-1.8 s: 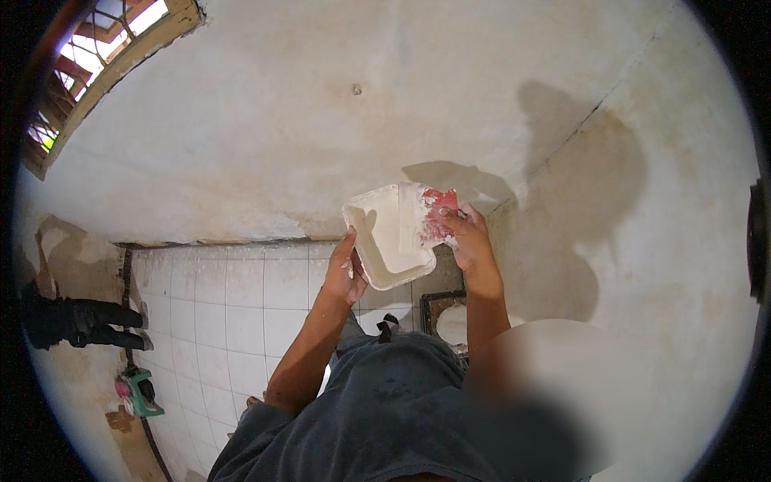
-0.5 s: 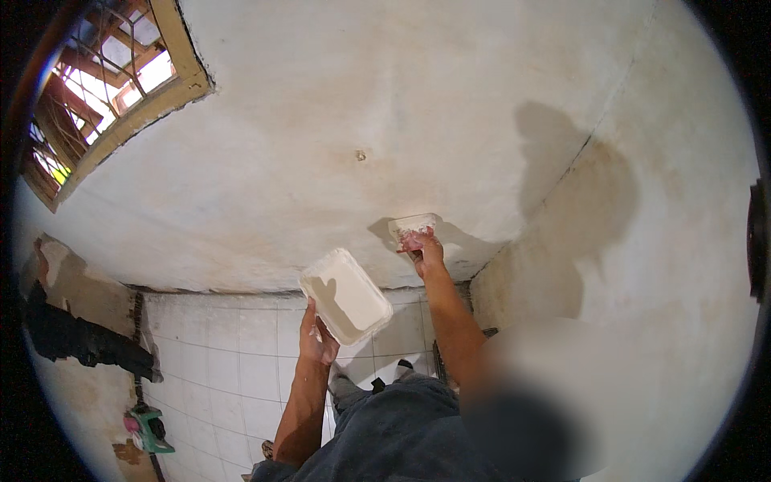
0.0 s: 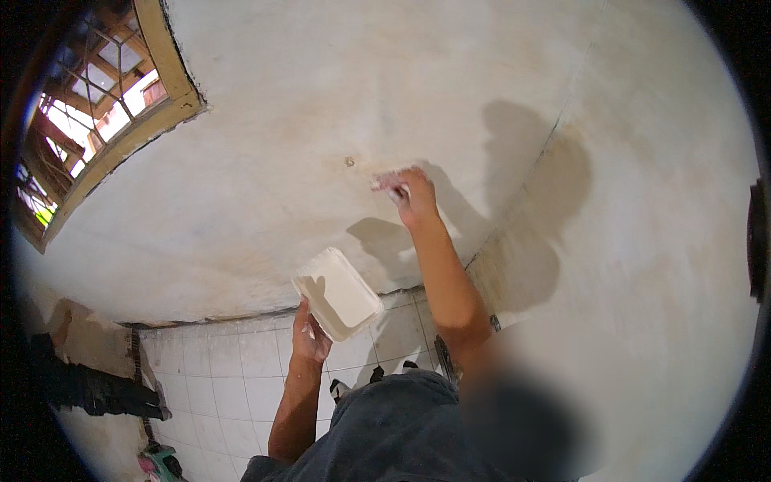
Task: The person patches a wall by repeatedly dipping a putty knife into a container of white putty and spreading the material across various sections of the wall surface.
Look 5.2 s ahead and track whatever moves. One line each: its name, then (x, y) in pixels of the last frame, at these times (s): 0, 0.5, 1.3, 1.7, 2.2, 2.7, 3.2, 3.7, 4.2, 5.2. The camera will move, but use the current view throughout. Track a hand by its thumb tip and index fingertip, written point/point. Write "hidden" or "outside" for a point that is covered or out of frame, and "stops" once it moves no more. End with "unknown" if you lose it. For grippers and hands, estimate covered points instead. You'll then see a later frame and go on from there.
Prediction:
white rectangular putty tub: (339, 294) (327, 282) (347, 276) (339, 269) (351, 265) (348, 264) (362, 257) (364, 270) (363, 268) (363, 274)
red putty scraper: (395, 180) (429, 130) (421, 101) (406, 131) (415, 53) (429, 156) (399, 205) (390, 249) (371, 259) (412, 245)
left hand: (303, 296)/(322, 283) (293, 282)/(312, 271) (315, 275)/(332, 264) (307, 270)/(325, 260) (318, 263)/(335, 253) (317, 265)/(332, 257) (333, 257)/(346, 249) (340, 265)/(353, 261) (340, 262)/(354, 259) (335, 272)/(348, 268)
right hand: (401, 175)/(405, 174) (412, 141)/(424, 134) (408, 91)/(420, 95) (399, 155)/(398, 138) (420, 71)/(426, 52) (435, 160)/(434, 147) (391, 225)/(392, 211) (399, 241)/(401, 235) (376, 248)/(381, 243) (425, 243)/(422, 241)

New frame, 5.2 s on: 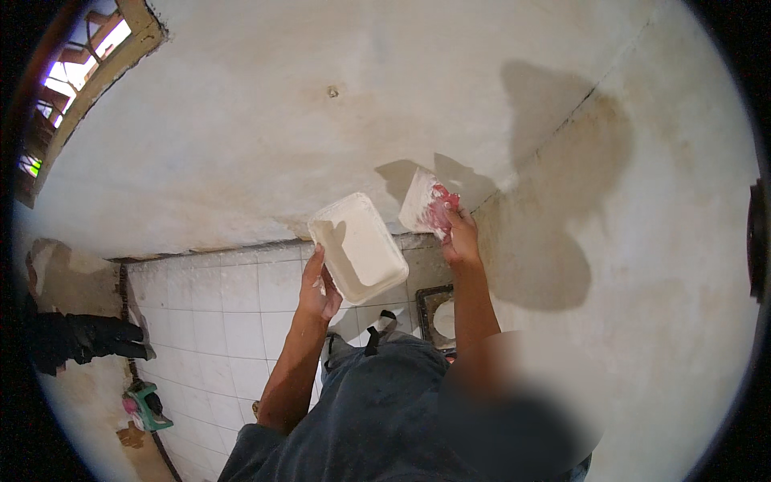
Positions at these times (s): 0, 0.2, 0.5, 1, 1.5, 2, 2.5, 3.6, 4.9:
white rectangular putty tub: (358, 248) (347, 249) (322, 258) (305, 262) (303, 266) (304, 264) (301, 262) (290, 271) (296, 267)
red putty scraper: (430, 205) (422, 189) (404, 173) (402, 187) (396, 142) (402, 140) (342, 148) (396, 174) (438, 156)
left hand: (319, 245)/(338, 235) (308, 250)/(329, 238) (285, 261)/(305, 247) (269, 270)/(284, 255) (265, 271)/(283, 256) (269, 271)/(288, 256) (267, 266)/(285, 250) (259, 273)/(273, 257) (263, 270)/(279, 254)
right hand: (447, 206)/(443, 201) (427, 198)/(429, 191) (403, 174)/(407, 168) (404, 190)/(407, 187) (397, 141)/(406, 132) (399, 153)/(411, 136) (335, 160)/(343, 142) (378, 187)/(390, 174) (433, 169)/(441, 160)

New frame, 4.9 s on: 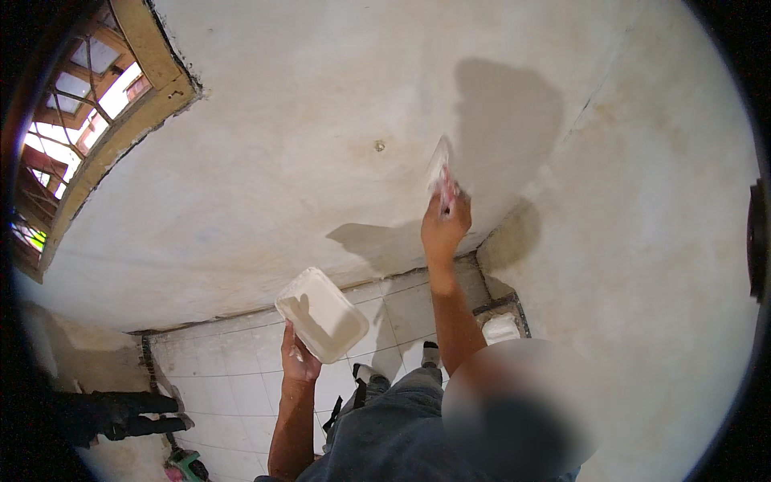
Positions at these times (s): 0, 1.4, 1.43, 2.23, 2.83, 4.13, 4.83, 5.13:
white rectangular putty tub: (322, 315) (332, 309) (336, 306) (332, 309) (340, 312) (335, 305) (329, 307) (327, 306)
red putty scraper: (442, 176) (421, 173) (426, 185) (341, 299) (376, 289) (472, 193) (479, 149) (436, 220)
left hand: (288, 321)/(304, 304) (289, 312)/(313, 290) (290, 311)/(315, 289) (297, 305)/(321, 289) (296, 305)/(323, 289) (294, 308)/(316, 292) (291, 311)/(312, 294) (288, 310)/(309, 293)
right hand: (440, 190)/(446, 179) (413, 204)/(411, 192) (417, 213)/(417, 201) (352, 300)/(358, 270) (385, 283)/(390, 262) (475, 194)/(486, 183) (490, 162)/(493, 151) (437, 215)/(442, 205)

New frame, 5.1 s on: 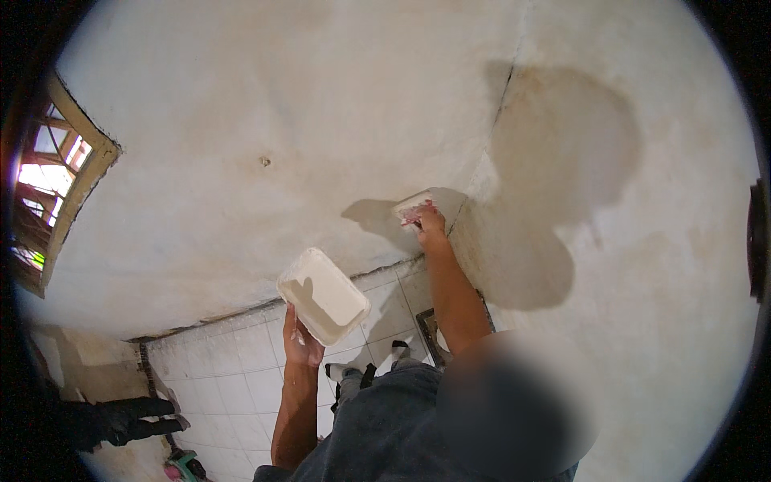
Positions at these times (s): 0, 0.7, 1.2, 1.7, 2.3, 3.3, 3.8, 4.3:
red putty scraper: (414, 210) (446, 190) (474, 113) (450, 121) (392, 181) (408, 190) (331, 193) (303, 93)
right hand: (415, 204)/(419, 195) (452, 179)/(452, 176) (488, 120)/(487, 110) (451, 118)/(451, 119) (393, 199)/(401, 184) (411, 180)/(419, 177) (337, 206)/(348, 193) (316, 124)/(312, 122)

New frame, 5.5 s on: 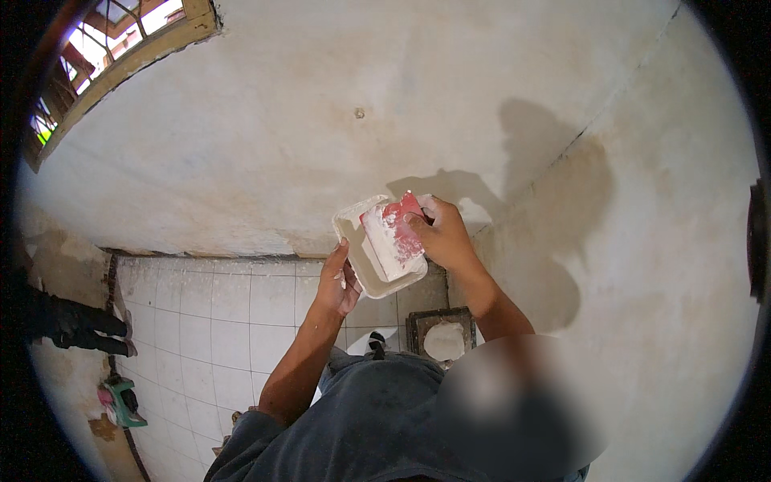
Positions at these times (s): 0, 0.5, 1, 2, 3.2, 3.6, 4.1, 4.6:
white rectangular putty tub: (376, 248) (384, 250) (375, 249) (363, 247) (349, 249) stops
red putty scraper: (395, 233) (386, 241) (407, 230) (440, 198) (438, 167) (497, 80) (466, 182) (460, 127)
left hand: (343, 240)/(361, 233) (353, 239)/(367, 236) (339, 242)/(358, 235) (328, 243)/(345, 234) (317, 244)/(335, 235) stops
right hand: (409, 216)/(409, 207) (395, 229)/(398, 219) (423, 216)/(420, 210) (447, 203)/(450, 200) (443, 164)/(445, 164) (507, 67)/(504, 73) (474, 187)/(477, 175) (473, 117)/(471, 123)

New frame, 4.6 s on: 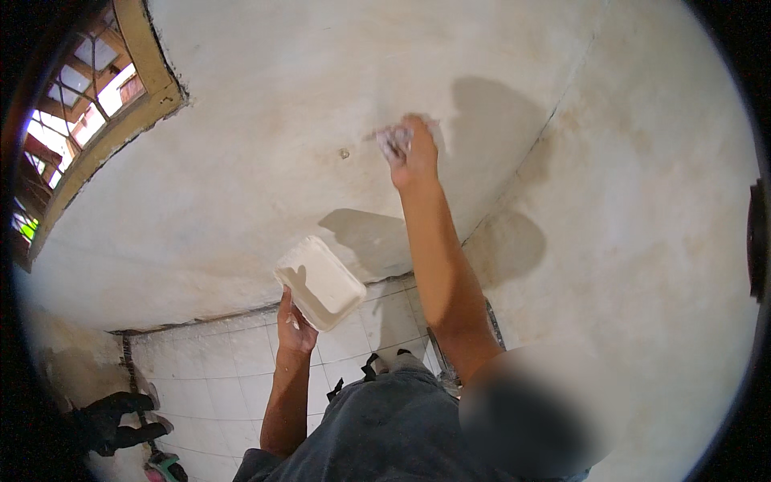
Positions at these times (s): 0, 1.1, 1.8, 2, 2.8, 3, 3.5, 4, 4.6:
red putty scraper: (398, 131) (357, 111) (385, 128) (359, 141) (392, 96) (358, 151) (409, 99) (418, 50) (511, 56)
right hand: (407, 118)/(408, 123) (365, 95)/(367, 96) (387, 117)/(383, 116) (366, 129)/(367, 130) (402, 109)/(400, 92) (363, 153)/(364, 142) (410, 108)/(408, 100) (430, 64)/(426, 60) (503, 74)/(508, 63)

